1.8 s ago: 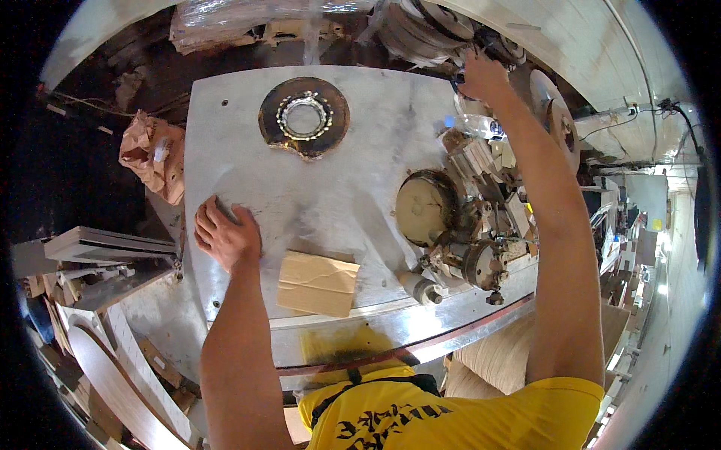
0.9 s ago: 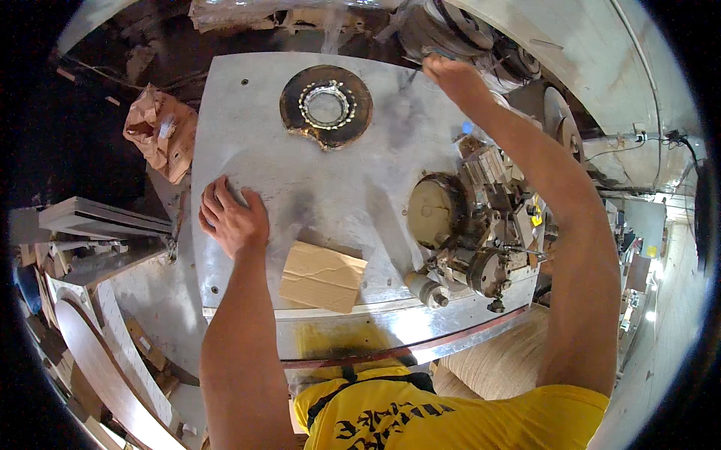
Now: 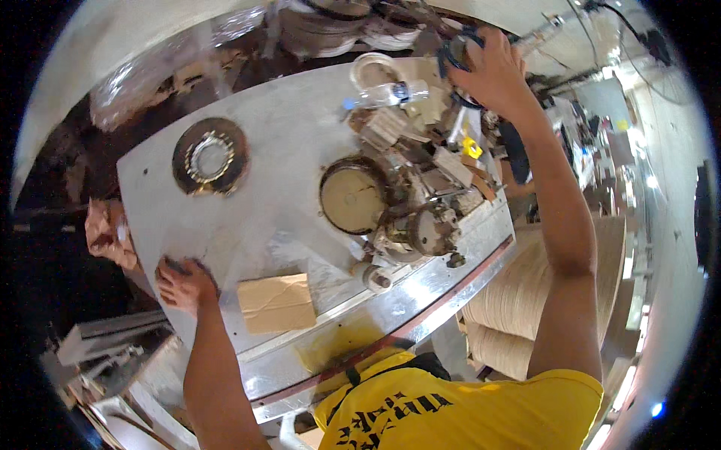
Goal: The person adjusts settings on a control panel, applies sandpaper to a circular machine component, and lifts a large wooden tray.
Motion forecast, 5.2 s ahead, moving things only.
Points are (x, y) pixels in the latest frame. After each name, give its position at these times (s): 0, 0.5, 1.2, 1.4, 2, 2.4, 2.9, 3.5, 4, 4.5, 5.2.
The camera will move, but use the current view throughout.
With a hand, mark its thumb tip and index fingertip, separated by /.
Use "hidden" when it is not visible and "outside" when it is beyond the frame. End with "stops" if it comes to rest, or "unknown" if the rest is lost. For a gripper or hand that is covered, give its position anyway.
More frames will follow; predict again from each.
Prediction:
black-handled scissors: (456, 58) (511, 155) (501, 170) (498, 170) (500, 179) stops
right hand: (453, 69)/(484, 31) (505, 169)/(516, 167) (499, 184)/(512, 172) (500, 185)/(511, 173) (506, 187)/(512, 180) (520, 176)/(520, 183) (511, 244)/(508, 250) (513, 245)/(507, 250) stops

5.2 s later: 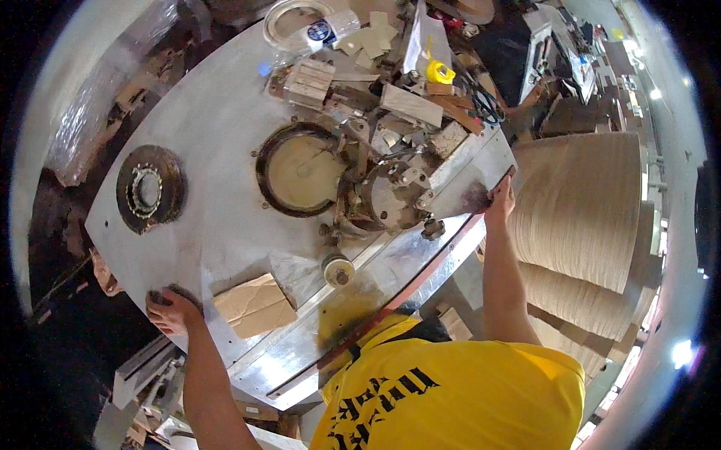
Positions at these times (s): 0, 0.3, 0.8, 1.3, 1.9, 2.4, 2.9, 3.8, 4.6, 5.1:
right hand: (509, 176)/(502, 182) (501, 177)/(495, 180) (497, 177)/(489, 177) (493, 173)/(490, 181) (494, 165)/(493, 179) (509, 176)/(499, 171) (561, 149)/(562, 162) (597, 147)/(584, 159) (557, 189)/(553, 180) (586, 176)/(562, 204)

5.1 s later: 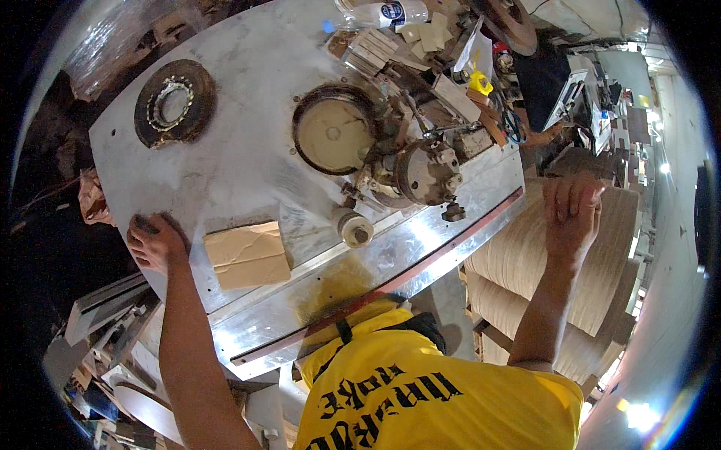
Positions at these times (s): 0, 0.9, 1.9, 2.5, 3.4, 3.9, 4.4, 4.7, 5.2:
dark crusted ring-shaped metal lid: (175, 103) (175, 103) (175, 103) (175, 103) (175, 103) (193, 94) (183, 101) stops
small light wood-colored strip: hidden (374, 299) (398, 325) (360, 309) hidden hidden hidden hidden hidden
left hand: (153, 214)/(132, 216) (155, 212)/(133, 214) (170, 201)/(156, 197) (242, 321)/(225, 312) (126, 123)/(140, 132) (144, 80)/(154, 105) (141, 81)/(151, 107) (138, 84)/(150, 110) (143, 76)/(151, 101)
right hand: (603, 186)/(579, 208) (385, 291)/(388, 285) (395, 313)/(395, 311) (356, 318)/(367, 308) (238, 106)/(240, 119) (225, 66)/(232, 88) (213, 70)/(224, 87) stops

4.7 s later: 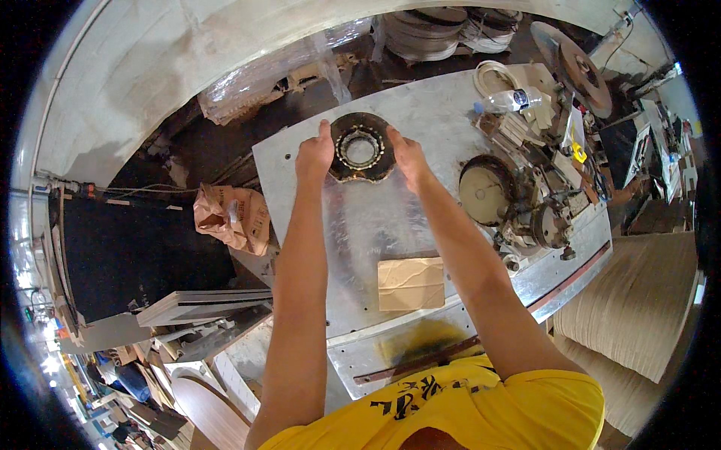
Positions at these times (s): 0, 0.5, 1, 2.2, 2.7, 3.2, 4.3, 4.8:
dark crusted ring-shaped metal lid: (360, 148) (363, 146) (343, 51) (309, 193) (311, 210) (325, 212) (315, 212) (297, 223)
left hand: (323, 121)/(323, 147) (332, 116)/(326, 140) (284, 86)/(315, 87) (273, 213)/(298, 215) (281, 206)/(290, 213) (305, 205)/(306, 215) (287, 238)/(280, 238) (311, 242)/(284, 229)
right hand: (392, 128)/(389, 144) (395, 125)/(392, 142) (346, 23)/(368, 13) (326, 187)/(324, 167) (343, 204)/(340, 185) (361, 215)/(358, 197) (348, 218)/(349, 183) (324, 233)/(329, 207)

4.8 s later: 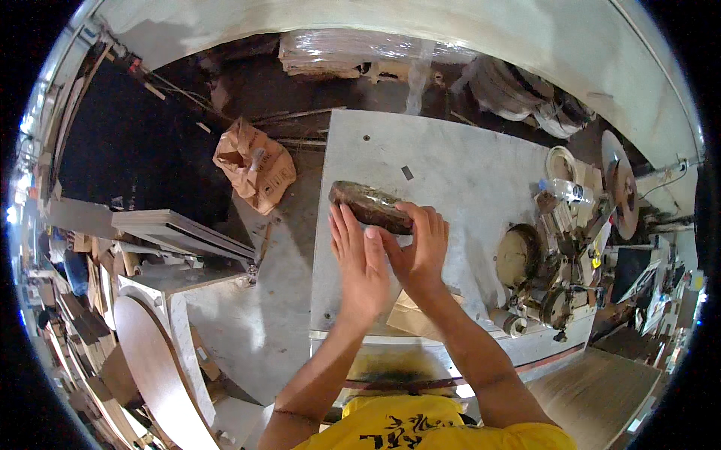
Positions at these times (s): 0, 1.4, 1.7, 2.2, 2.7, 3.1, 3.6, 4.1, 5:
dark crusted ring-shaped metal lid: (372, 207) (351, 194) (385, 187) (473, 197) (513, 221) (488, 207) (299, 260) (228, 325) (218, 349)
small light wood-colored strip: hidden hidden hidden (502, 183) (539, 209) (521, 189) (323, 219) (224, 296) hidden
left hand: (375, 232)/(344, 206) (321, 198)/(315, 183) (350, 197)/(345, 182) (426, 213)/(424, 202) (481, 233)/(474, 224) (446, 234)/(437, 218) (279, 306)/(270, 287) (230, 359)/(226, 341) (229, 372)/(226, 354)
right hand: (383, 228)/(404, 206) (374, 166)/(365, 177) (420, 158)/(410, 154) (513, 177)/(509, 156) (547, 205)/(546, 183) (527, 195)/(526, 159) (337, 227)/(320, 204) (230, 299)/(213, 283) (173, 313)/(162, 300)

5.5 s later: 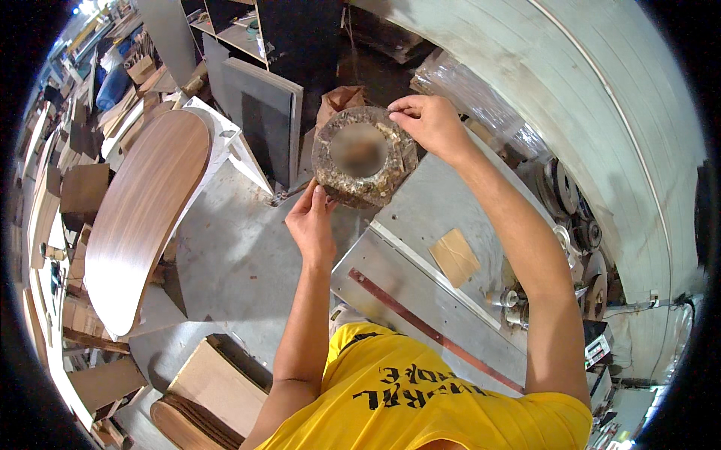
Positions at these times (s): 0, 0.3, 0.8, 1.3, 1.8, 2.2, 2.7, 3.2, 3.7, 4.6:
dark crusted ring-shaped metal lid: (363, 154) (371, 153) (398, 152) (518, 210) (529, 257) (522, 231) (513, 180) (509, 183) (515, 190) (515, 188)
left hand: (320, 187)/(318, 178) (325, 184)/(325, 175) (350, 174)/(348, 166) (482, 205)/(483, 201) (511, 243)/(509, 247) (503, 218)/(498, 219) (487, 173)/(485, 175) (483, 176)/(482, 178) (487, 182)/(486, 184) (485, 183)/(483, 188)
right hand: (397, 116)/(396, 108) (409, 111)/(409, 105) (443, 121)/(439, 110) (551, 200)/(552, 191) (557, 240)/(548, 250) (547, 231)/(543, 223) (541, 177)/(538, 171) (539, 178)/(537, 165) (541, 183)/(538, 179) (542, 179)/(540, 174)

